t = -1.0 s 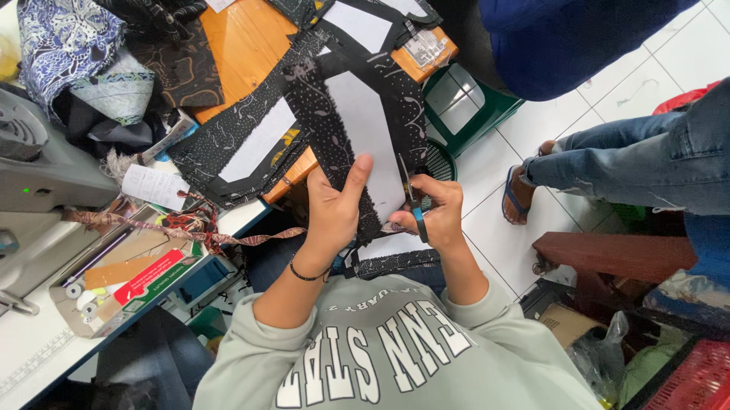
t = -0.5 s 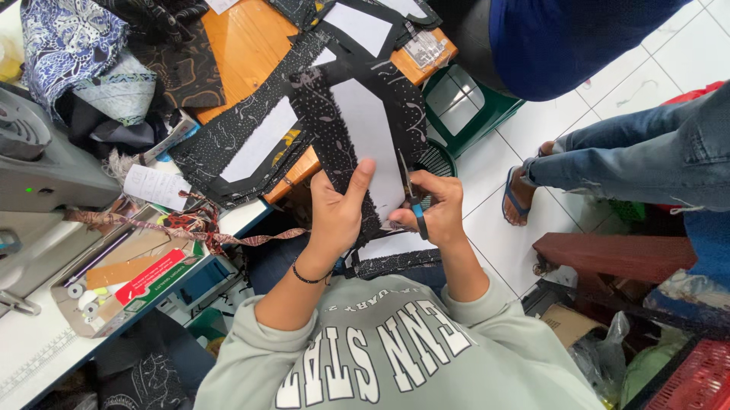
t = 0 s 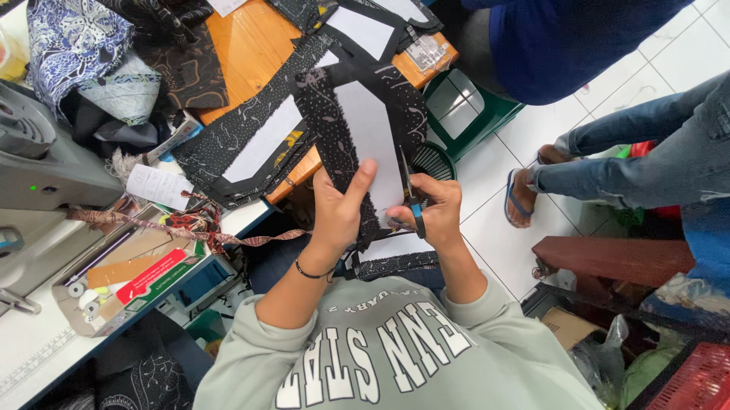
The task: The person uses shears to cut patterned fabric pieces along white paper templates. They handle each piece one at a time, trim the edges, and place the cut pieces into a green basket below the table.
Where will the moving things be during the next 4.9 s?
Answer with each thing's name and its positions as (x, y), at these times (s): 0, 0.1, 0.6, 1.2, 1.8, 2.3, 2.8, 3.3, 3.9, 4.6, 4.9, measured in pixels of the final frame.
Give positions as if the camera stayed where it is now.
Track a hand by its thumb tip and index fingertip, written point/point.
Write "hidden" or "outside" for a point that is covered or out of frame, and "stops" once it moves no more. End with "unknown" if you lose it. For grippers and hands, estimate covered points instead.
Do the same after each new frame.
black patterned fabric piece with white template: (363, 145) (363, 147) (370, 155) (371, 159) (373, 162) (370, 166) (372, 169) (371, 172) (365, 180) (370, 185) (370, 185)
shears with black and blue handles: (413, 198) (412, 199) (413, 196) (415, 192) (414, 190) (410, 190) (408, 186) (408, 184) (420, 200) stops
left hand: (370, 161)/(372, 147) (361, 154)/(363, 136) (371, 153)/(376, 141) (372, 161)/(379, 158) (376, 167)/(384, 171) (376, 175)/(383, 174) (376, 180)/(379, 193) (374, 182)/(375, 192) (362, 181)/(375, 179) (367, 187)/(377, 184) (366, 189)/(375, 188)
right hand: (385, 213)/(396, 189) (384, 214)/(396, 190) (386, 208)/(399, 185) (386, 205)/(398, 181) (386, 203)/(398, 179) (383, 202)/(396, 179) (381, 201)/(394, 179) (381, 195)/(394, 179) (407, 229)/(404, 199) (400, 219)/(405, 197) (398, 217)/(406, 196)

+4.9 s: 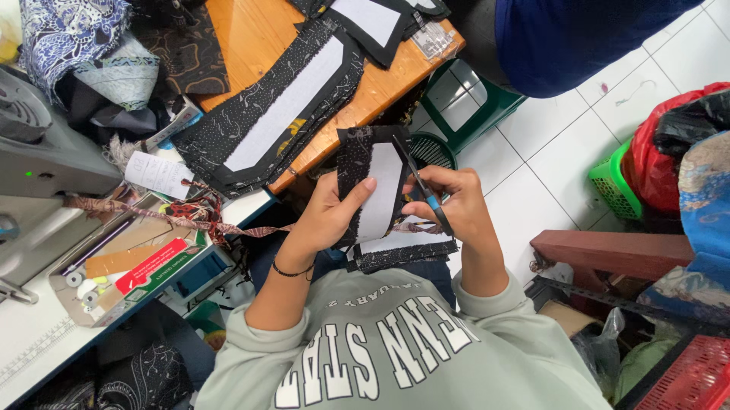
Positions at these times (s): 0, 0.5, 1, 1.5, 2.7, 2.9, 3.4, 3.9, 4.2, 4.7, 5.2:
black patterned fabric piece with white template: (374, 179) (378, 182) (377, 184) (379, 185) (311, 170) (311, 170) (306, 169) (312, 180) (312, 181) (316, 189) (320, 190)
shears with black and blue handles: (425, 191) (423, 195) (422, 192) (434, 184) (397, 214) (392, 215) (385, 215) (389, 198) (390, 198) (395, 196) (394, 191)
left hand: (371, 183)/(380, 182) (373, 169)/(380, 177) (373, 170)/(380, 179) (379, 171)/(385, 175) (316, 168)/(329, 140) (316, 170)/(327, 134) (309, 164)/(309, 124) (321, 177)/(338, 158) (323, 177)/(339, 160) (329, 177)/(338, 138) (335, 185)/(343, 155)
right hand: (403, 212)/(410, 191) (399, 214)/(409, 190) (396, 212)/(408, 191) (405, 197)/(414, 174) (375, 233)/(378, 203) (367, 234)/(371, 204) (365, 237)/(367, 207) (365, 216)/(370, 191) (364, 215)/(373, 193) (366, 212)/(378, 188) (367, 208)/(376, 184)

